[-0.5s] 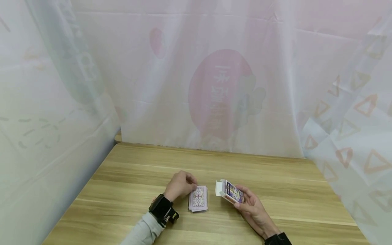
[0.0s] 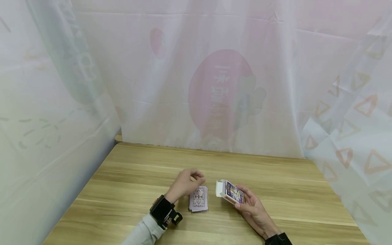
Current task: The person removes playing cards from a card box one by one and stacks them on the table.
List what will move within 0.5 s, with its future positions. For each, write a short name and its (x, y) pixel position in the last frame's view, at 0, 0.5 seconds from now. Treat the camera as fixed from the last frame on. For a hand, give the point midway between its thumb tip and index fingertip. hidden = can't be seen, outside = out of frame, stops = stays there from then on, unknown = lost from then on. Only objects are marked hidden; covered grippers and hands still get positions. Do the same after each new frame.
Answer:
left hand: (200, 179) (213, 189)

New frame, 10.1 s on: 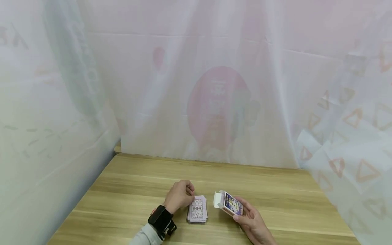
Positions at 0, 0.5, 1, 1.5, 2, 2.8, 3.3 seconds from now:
red-backed playing card: hidden hidden hidden hidden (218, 203) (217, 199) (213, 195)
left hand: (189, 195) (196, 190) (211, 203) (211, 207) (213, 209) (207, 199) (200, 190)

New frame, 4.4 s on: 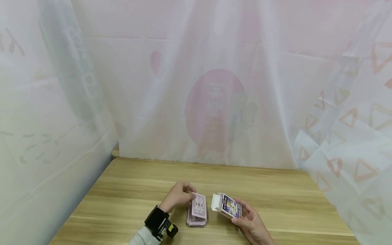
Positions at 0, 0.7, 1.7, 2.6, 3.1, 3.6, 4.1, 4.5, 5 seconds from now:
red-backed playing card: (199, 206) (198, 209) (198, 220) stops
red-backed playing card: hidden hidden hidden hidden (217, 205) (218, 204) (216, 200) (211, 196) (201, 196)
left hand: (190, 195) (189, 199) (202, 196) (211, 213) (211, 212) (209, 208) (202, 199) (197, 192) (188, 187)

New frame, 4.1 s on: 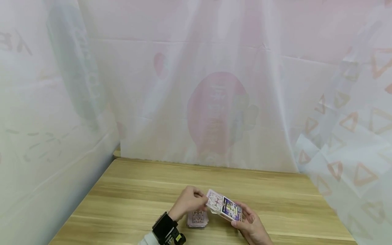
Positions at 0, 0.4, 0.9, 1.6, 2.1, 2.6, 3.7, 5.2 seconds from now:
red-backed playing card: (216, 201) (210, 197) (201, 197) (199, 208) (198, 211) (196, 211) (195, 217) (195, 217)
left hand: (202, 200) (197, 193) (189, 188) (188, 199) (187, 201) (186, 203) (208, 199) (208, 210)

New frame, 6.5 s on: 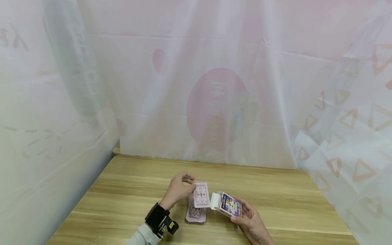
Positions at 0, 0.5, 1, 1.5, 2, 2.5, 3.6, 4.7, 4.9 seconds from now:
red-backed playing card: (202, 195) (198, 202) (197, 205) (196, 208) (197, 213) stops
left hand: (190, 183) (188, 191) (188, 193) (188, 195) (188, 196) (193, 193) (211, 210) (204, 201) (202, 196)

